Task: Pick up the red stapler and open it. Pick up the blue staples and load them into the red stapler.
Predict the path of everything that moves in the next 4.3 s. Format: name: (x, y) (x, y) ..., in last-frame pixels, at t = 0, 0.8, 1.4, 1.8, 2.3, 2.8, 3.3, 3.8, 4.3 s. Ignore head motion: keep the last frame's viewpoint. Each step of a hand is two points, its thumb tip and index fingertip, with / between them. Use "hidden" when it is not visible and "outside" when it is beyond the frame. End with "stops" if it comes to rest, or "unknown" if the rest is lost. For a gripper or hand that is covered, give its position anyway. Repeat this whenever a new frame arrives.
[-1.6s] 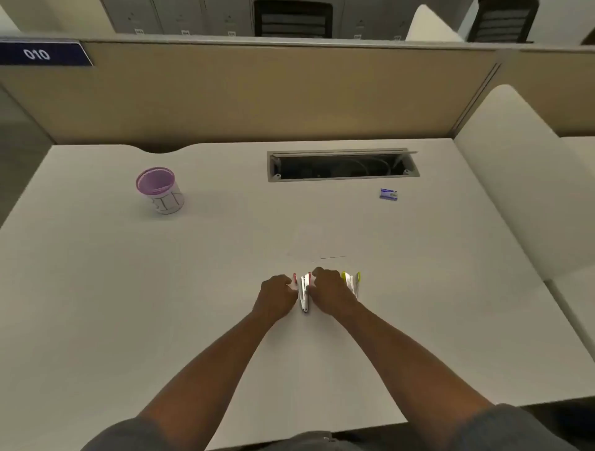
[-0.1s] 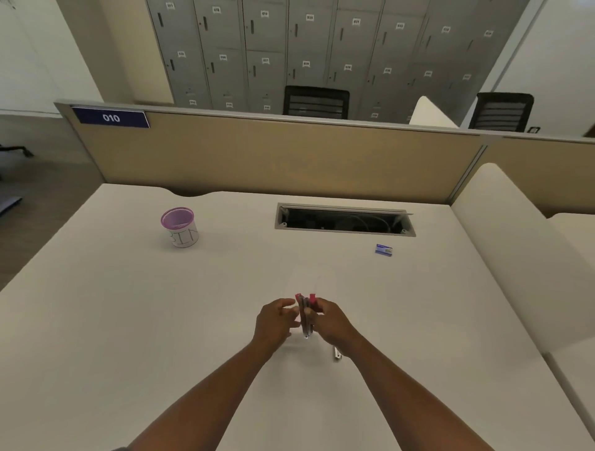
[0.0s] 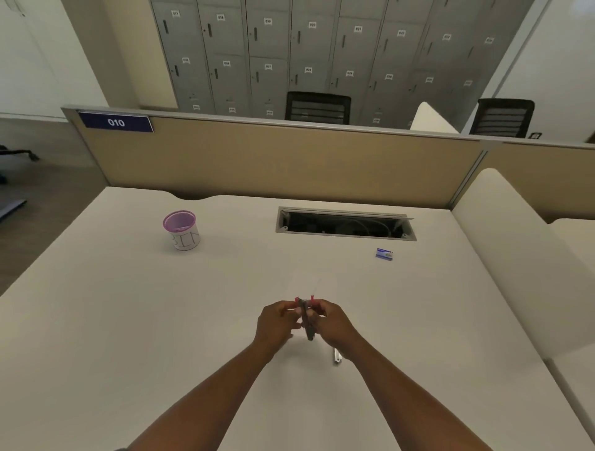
red stapler: (308, 318) (301, 319) (300, 323) (305, 323) (304, 319) (297, 301) (289, 305) (282, 323) (284, 333)
left hand: (301, 309)/(303, 306) (307, 308)/(312, 309) (298, 305)/(301, 311) (300, 306)/(298, 312) (289, 303)/(287, 303) (262, 296)/(270, 292) (277, 296)/(287, 290) (277, 309)/(278, 316) (275, 325)/(273, 334)
right hand: (309, 310)/(302, 305) (303, 326)/(303, 310) (306, 300)/(304, 299) (299, 301)/(300, 299) (317, 295)/(317, 292) (317, 307)/(316, 299) (298, 340)/(303, 320) (307, 333)/(303, 331) (305, 329)/(296, 330)

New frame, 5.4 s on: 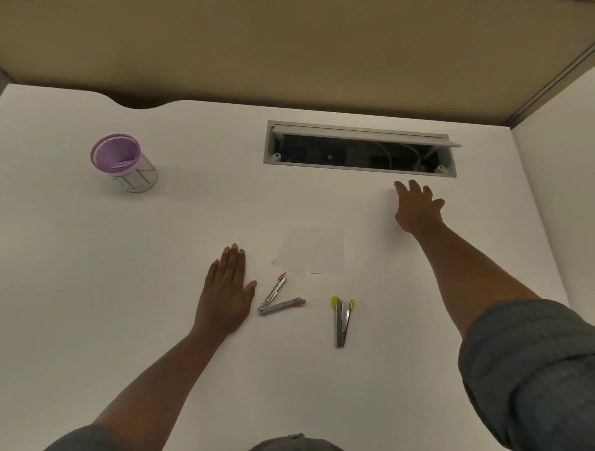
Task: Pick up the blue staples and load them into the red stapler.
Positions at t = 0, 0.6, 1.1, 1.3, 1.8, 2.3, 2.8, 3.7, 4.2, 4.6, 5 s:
blue staple box: hidden (378, 217) (324, 278) (301, 299) (293, 316) (284, 317) (279, 312) (258, 314) (264, 314) (270, 318) (289, 310)
left hand: (251, 280)/(237, 253) (247, 279)/(236, 252) (284, 277)/(280, 262) (304, 291)/(292, 283) (282, 300)/(285, 305) (272, 301)/(278, 308) (270, 300)/(276, 312) (248, 303)/(244, 300) (252, 304)/(248, 300) (267, 307)/(264, 301) (285, 301)/(282, 295)
right hand: (407, 210)/(402, 183) (378, 217)/(380, 207) (322, 277)/(324, 266) (303, 300)/(300, 272) (298, 309)/(307, 286) (316, 308)/(308, 306) (315, 299)/(319, 305) (311, 331)/(321, 322) (296, 305)/(287, 311) (287, 310)/(286, 307) (294, 311)/(296, 298)

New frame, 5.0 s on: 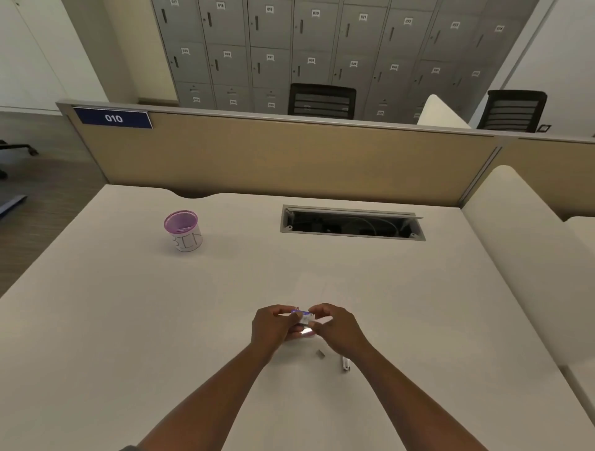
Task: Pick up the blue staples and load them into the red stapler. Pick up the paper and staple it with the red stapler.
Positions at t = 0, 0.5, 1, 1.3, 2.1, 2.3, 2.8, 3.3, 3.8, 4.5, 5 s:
red stapler: (305, 331) (305, 331) (305, 331) (305, 331) (294, 332) (295, 331) (287, 305) (290, 307) (290, 309) (284, 309) (281, 311)
blue staple box: (305, 317) (353, 280) (377, 251) (375, 255) stops
left hand: (301, 316)/(298, 312) (274, 300)/(269, 288) (264, 302)/(249, 286) (264, 302)/(250, 287) (291, 328)/(280, 323) (288, 324)/(282, 328) (280, 285)/(281, 292) (289, 290)/(295, 289) (291, 289)/(299, 294) (284, 299)/(293, 297) (281, 298)/(288, 297)
right hand: (308, 322)/(309, 315) (358, 283)/(358, 275) (382, 250)/(383, 247) (378, 259)/(381, 252) (309, 332)/(307, 328) (316, 331)/(310, 330) (289, 339)/(301, 332) (302, 294)/(300, 288) (294, 277)/(293, 269) (291, 292)/(290, 294) (304, 311)/(304, 313)

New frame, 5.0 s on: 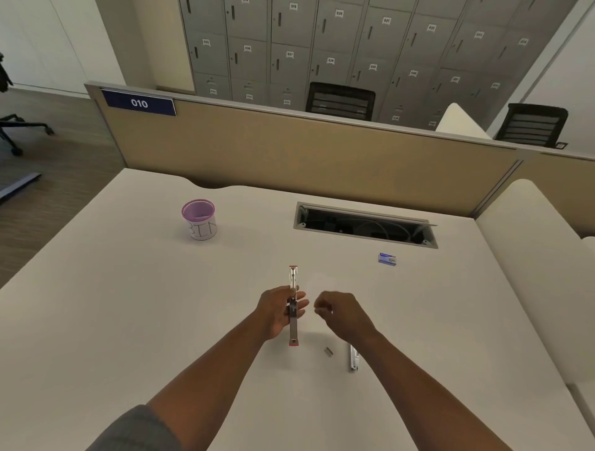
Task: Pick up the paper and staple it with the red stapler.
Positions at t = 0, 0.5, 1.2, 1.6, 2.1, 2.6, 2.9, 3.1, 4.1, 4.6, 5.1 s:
red stapler: (293, 306) (296, 314) (302, 320) (305, 321) (305, 324) (309, 323) (312, 323) (313, 322) (310, 320) (306, 311) (309, 308)
small metal staple strip: (328, 352) (322, 330) (312, 296) hidden hidden hidden hidden hidden hidden hidden hidden
left hand: (295, 293)/(301, 292) (298, 299)/(303, 298) (305, 308)/(313, 307) (311, 307)/(316, 309) (310, 308)/(318, 310) (313, 310)/(322, 312) (317, 307)/(325, 311) (317, 306)/(325, 310) (307, 306)/(321, 304) (307, 308)/(313, 302) (310, 311)/(319, 305)
right hand: (317, 308)/(317, 309) (331, 349)/(329, 344) (311, 298)/(308, 297) (315, 300)/(309, 303) (315, 298)/(312, 301) (312, 305)/(318, 288) (320, 297)/(321, 289) (321, 293)/(321, 289) (309, 295)/(317, 283) (315, 320)/(313, 281) (303, 325)/(308, 288)

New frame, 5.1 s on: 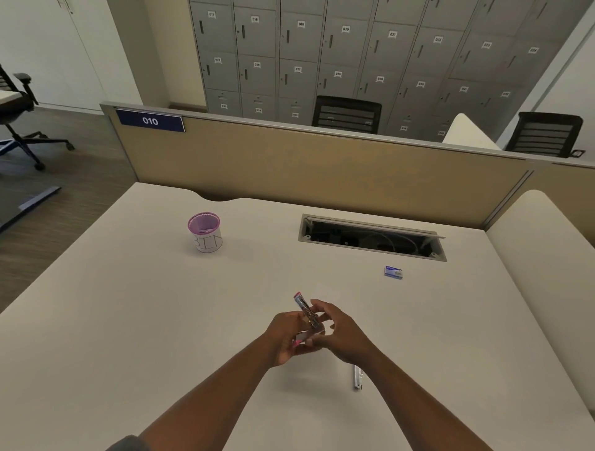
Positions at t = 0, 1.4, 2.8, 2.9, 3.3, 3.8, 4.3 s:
red stapler: (311, 323) (319, 321) (319, 346) stops
small white paper: hidden hidden (317, 302) (318, 302) (321, 310) (325, 322) (329, 326)
left hand: (312, 327)/(321, 320) (301, 332)/(309, 304) (307, 304)/(301, 294) (310, 301)/(303, 294) (314, 307)/(305, 299) (305, 314)/(311, 312) (314, 327)/(307, 315)
right hand: (304, 341)/(309, 302) (320, 327)/(320, 317) (335, 307)/(333, 303) (335, 303)/(334, 300) (331, 301)/(341, 294) (342, 317)/(333, 310) (348, 314)/(337, 307)

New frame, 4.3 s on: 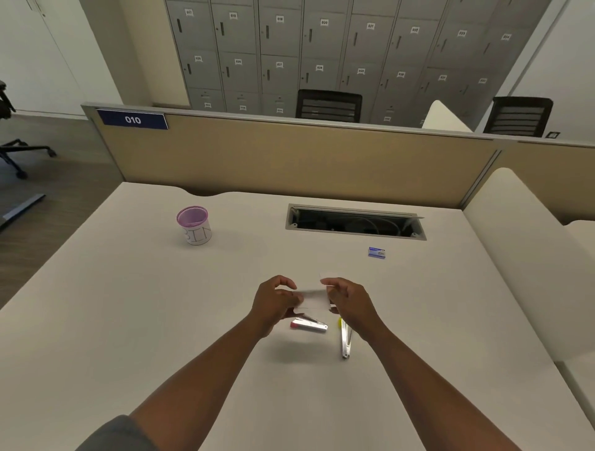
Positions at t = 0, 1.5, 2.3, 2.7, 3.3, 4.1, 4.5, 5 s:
red stapler: (310, 325) (310, 325) (310, 325) (300, 321) (306, 312) (305, 313) (306, 309) (308, 304)
small white paper: (314, 300) (310, 305) (284, 294) (274, 292) (279, 290) (292, 287) (297, 291) (299, 285)
left hand: (301, 302)/(294, 292) (293, 302)/(304, 291) (271, 292)/(278, 287) (264, 294)/(269, 285) (264, 288)/(270, 285) (280, 283)/(285, 282) (285, 282)/(290, 280) (289, 294)/(286, 293)
right hand: (331, 288)/(321, 283) (314, 290)/(311, 294) (310, 304)/(308, 299) (293, 321)/(300, 310) (302, 300)/(299, 306) (302, 298)/(293, 307) (298, 291)/(295, 305) (302, 287)/(299, 299)

